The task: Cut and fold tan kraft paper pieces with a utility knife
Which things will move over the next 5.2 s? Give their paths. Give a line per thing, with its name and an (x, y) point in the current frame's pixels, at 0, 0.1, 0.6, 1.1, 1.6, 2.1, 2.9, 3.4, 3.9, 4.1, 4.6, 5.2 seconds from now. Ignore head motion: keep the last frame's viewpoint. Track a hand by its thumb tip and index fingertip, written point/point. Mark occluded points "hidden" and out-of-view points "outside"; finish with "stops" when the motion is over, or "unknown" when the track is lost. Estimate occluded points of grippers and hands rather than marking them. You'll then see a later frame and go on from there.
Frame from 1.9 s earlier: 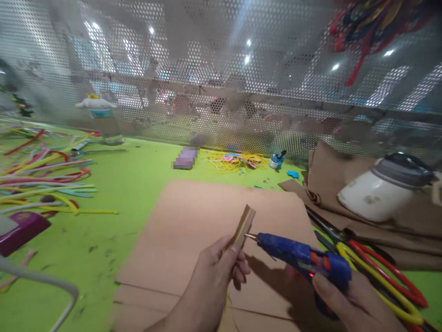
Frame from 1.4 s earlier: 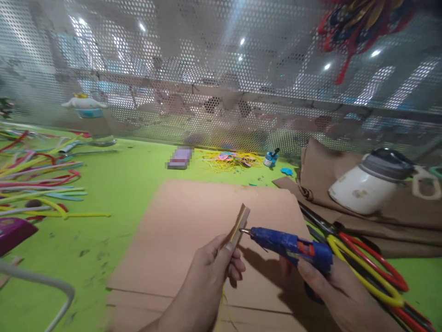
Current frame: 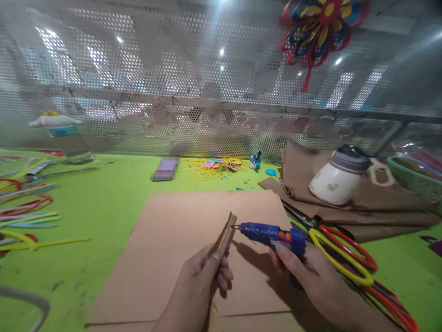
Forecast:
blue hot glue gun: (275, 237) (272, 245) (277, 232) (274, 238) (277, 230) (279, 233) (277, 229) (279, 231) (276, 239) (278, 229) (272, 244) (269, 251)
left hand: (227, 251)/(229, 266) (227, 250)/(229, 264) (228, 247)/(230, 258) (228, 249)/(231, 258) (228, 248)/(232, 254) (228, 251)/(231, 260) (227, 250)/(229, 263) stops
right hand: (276, 243)/(277, 268) (274, 249)/(271, 265) (278, 240)/(277, 264) (276, 243)/(278, 269) (279, 238)/(281, 262) (281, 242)/(282, 267) (279, 237)/(278, 260) (281, 239)/(278, 259) (276, 245)/(278, 269) (279, 237)/(276, 256) (275, 250)/(274, 271) (272, 261)/(275, 277)

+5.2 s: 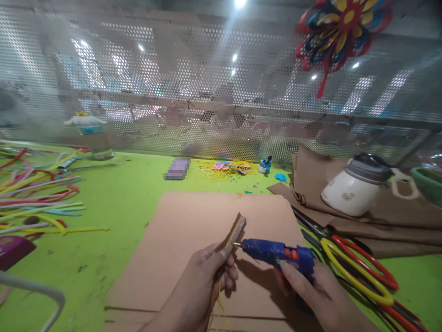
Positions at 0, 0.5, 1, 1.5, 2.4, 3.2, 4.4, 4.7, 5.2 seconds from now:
blue hot glue gun: (279, 255) (278, 259) (281, 251) (285, 245) (277, 260) (291, 231) (315, 263) stops
folded kraft paper strip with yellow string: (229, 245) (229, 247) (229, 247) (231, 246) (229, 246) (232, 244) (242, 257) (241, 253) (240, 265)
left hand: (235, 248)/(236, 263) (235, 249)/(236, 264) (236, 249)/(238, 263) (236, 251)/(238, 263) (236, 250)/(236, 263) (235, 250)/(237, 263) (247, 265)/(254, 262) (245, 264)/(249, 253) (250, 258)/(247, 279)
right hand: (282, 265)/(284, 282) (283, 268)/(279, 265) (285, 263)/(280, 269) (288, 253)/(289, 279) (283, 266)/(285, 282) (289, 236)/(289, 259) (244, 232)/(255, 209) (249, 241)/(254, 209) (243, 248)/(248, 215)

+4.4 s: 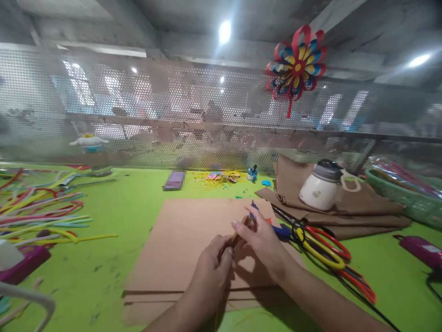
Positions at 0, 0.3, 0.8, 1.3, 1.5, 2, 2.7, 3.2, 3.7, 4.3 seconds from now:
folded kraft paper strip with yellow string: (233, 242) (233, 241) (232, 249) (233, 247) (234, 246) (235, 246) (235, 247) (234, 246) (233, 246) (234, 258)
left hand: (236, 246)/(242, 245) (236, 248)/(239, 243) (239, 241)/(238, 259) (241, 246)/(235, 260) (242, 246)/(236, 261) (242, 245)/(235, 262) (243, 246)/(235, 260) (242, 240)/(235, 264) (240, 240)/(233, 265) (241, 249)/(242, 259)
right hand: (233, 221)/(242, 207) (237, 228)/(242, 208) (233, 235)/(237, 213) (237, 225)/(237, 214) (240, 223)/(236, 216) (235, 234)/(236, 213) (238, 231)/(237, 219) (236, 230)/(231, 224) (235, 230)/(232, 222) (236, 224)/(231, 219)

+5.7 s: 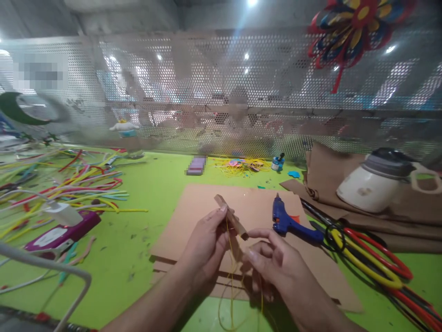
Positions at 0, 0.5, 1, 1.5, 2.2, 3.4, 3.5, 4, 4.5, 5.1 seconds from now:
blue hot glue gun: (291, 225) (291, 225) (291, 225) (291, 225) (291, 225) (310, 243) (305, 246) (301, 239) (302, 245) (300, 244)
folded kraft paper strip with yellow string: (231, 218) (228, 212) (225, 216) (237, 232) (237, 233) (241, 239) (242, 239) (246, 242) stops
left hand: (229, 208)/(232, 213) (223, 203)/(228, 209) (224, 204)/(226, 210) (240, 216)/(240, 231) (241, 219)/(238, 232) (242, 221)/(242, 232) (243, 222)/(243, 234) (249, 225)/(250, 237) (251, 227)/(251, 238) (251, 228)/(251, 241)
right hand: (248, 246)/(249, 236) (230, 278)/(238, 295) (237, 281)/(247, 286) (254, 247)/(259, 262) (282, 225)/(271, 218) (315, 262)/(298, 253) (311, 264)/(293, 250) (308, 258)/(288, 248) (308, 261)/(293, 257) (307, 263)/(309, 271)

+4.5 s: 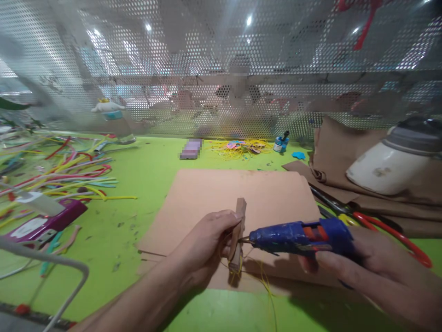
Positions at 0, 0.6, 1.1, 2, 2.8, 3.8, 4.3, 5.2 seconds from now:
right hand: (310, 260)/(291, 252) (309, 262)/(310, 270) (308, 255)/(314, 268) (306, 251)/(315, 267) (306, 252)/(308, 266) (305, 266)/(285, 257) (305, 256)/(314, 283) (307, 246)/(320, 282)

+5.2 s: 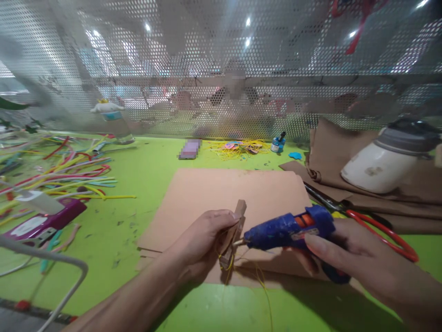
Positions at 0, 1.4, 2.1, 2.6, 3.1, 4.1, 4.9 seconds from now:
blue hot glue gun: (291, 231) (293, 228) (289, 229) (287, 240) (297, 180) (268, 187) (268, 187)
folded kraft paper strip with yellow string: (233, 234) (233, 234) (233, 233) (233, 233) (232, 232) (235, 222) (231, 222)
left hand: (241, 218)/(239, 229) (240, 218)/(238, 228) (240, 217)/(240, 226) (240, 218)/(239, 229) (240, 216)/(239, 229) (238, 211)/(237, 223) (236, 211)/(234, 222)
right hand: (297, 238)/(310, 273) (301, 239)/(307, 273) (295, 240)/(302, 267) (297, 248)/(302, 277) (289, 184)/(286, 182) (231, 231)/(237, 215) (234, 239)/(235, 216)

